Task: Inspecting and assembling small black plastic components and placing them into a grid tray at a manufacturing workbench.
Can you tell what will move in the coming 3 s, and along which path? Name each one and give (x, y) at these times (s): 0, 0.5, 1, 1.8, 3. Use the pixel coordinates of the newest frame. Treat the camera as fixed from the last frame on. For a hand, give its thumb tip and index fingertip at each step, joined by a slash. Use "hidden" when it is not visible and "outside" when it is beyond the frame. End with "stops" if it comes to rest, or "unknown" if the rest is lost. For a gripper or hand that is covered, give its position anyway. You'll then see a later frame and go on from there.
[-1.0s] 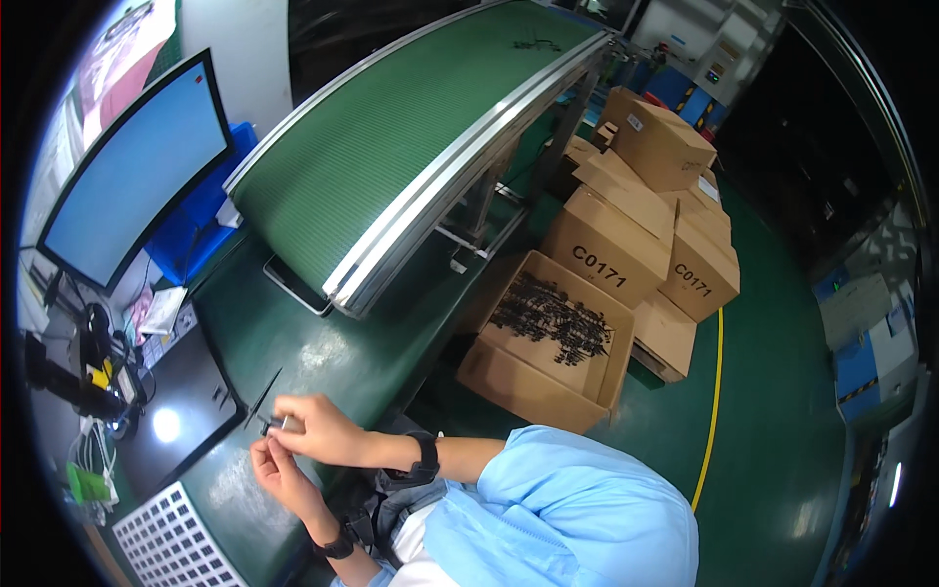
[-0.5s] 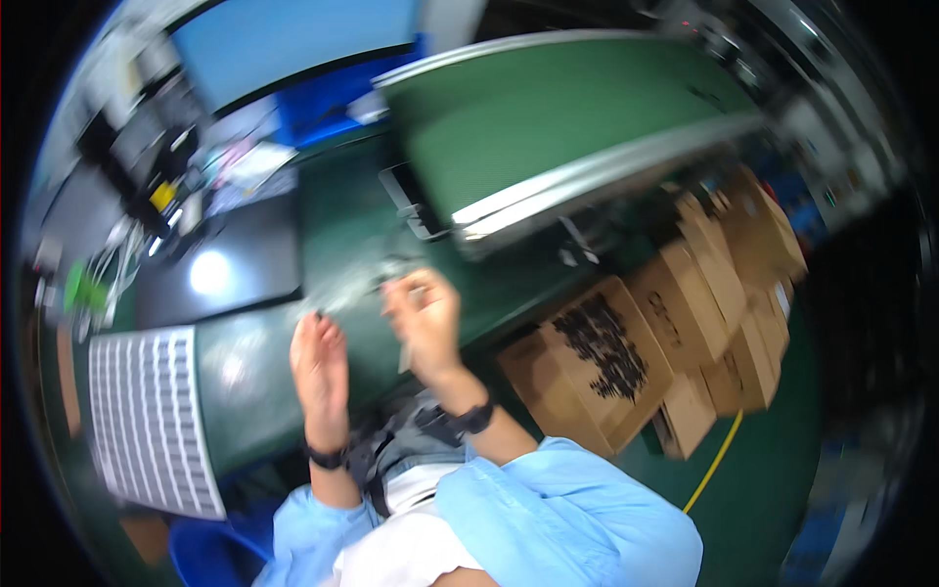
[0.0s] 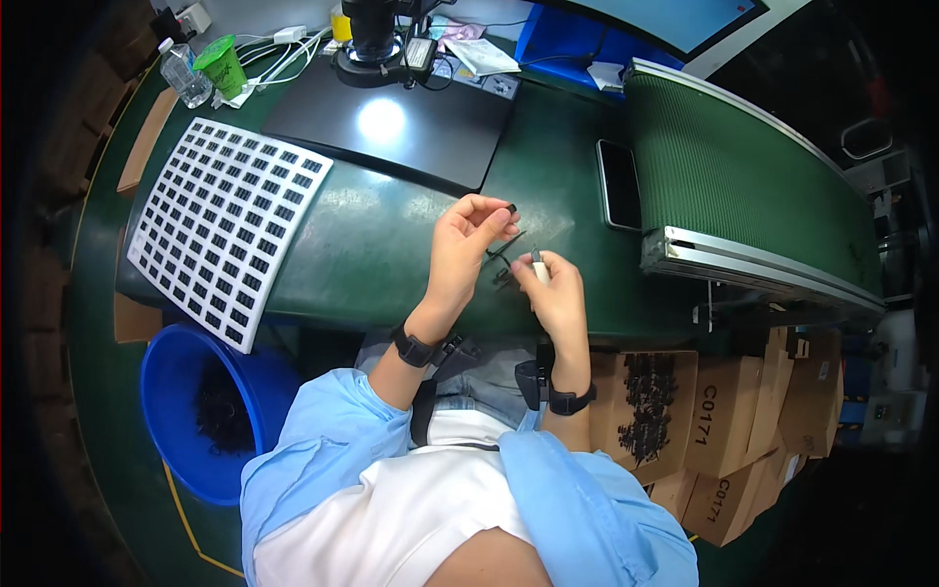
small black plastic component: (511, 208) (527, 230) (528, 235) (524, 235) hidden
small white-handled trimming knife: (540, 269) (535, 250) (534, 248) (532, 247) (528, 270)
left hand: (503, 213)/(505, 207) (518, 232)/(517, 227) (517, 237)/(515, 233) (517, 237)/(516, 235) (389, 107)/(385, 111)
right hand: (516, 265)/(523, 268) (530, 252)/(531, 220) (528, 256)/(526, 222) (532, 251)/(526, 223) (528, 270)/(528, 246)

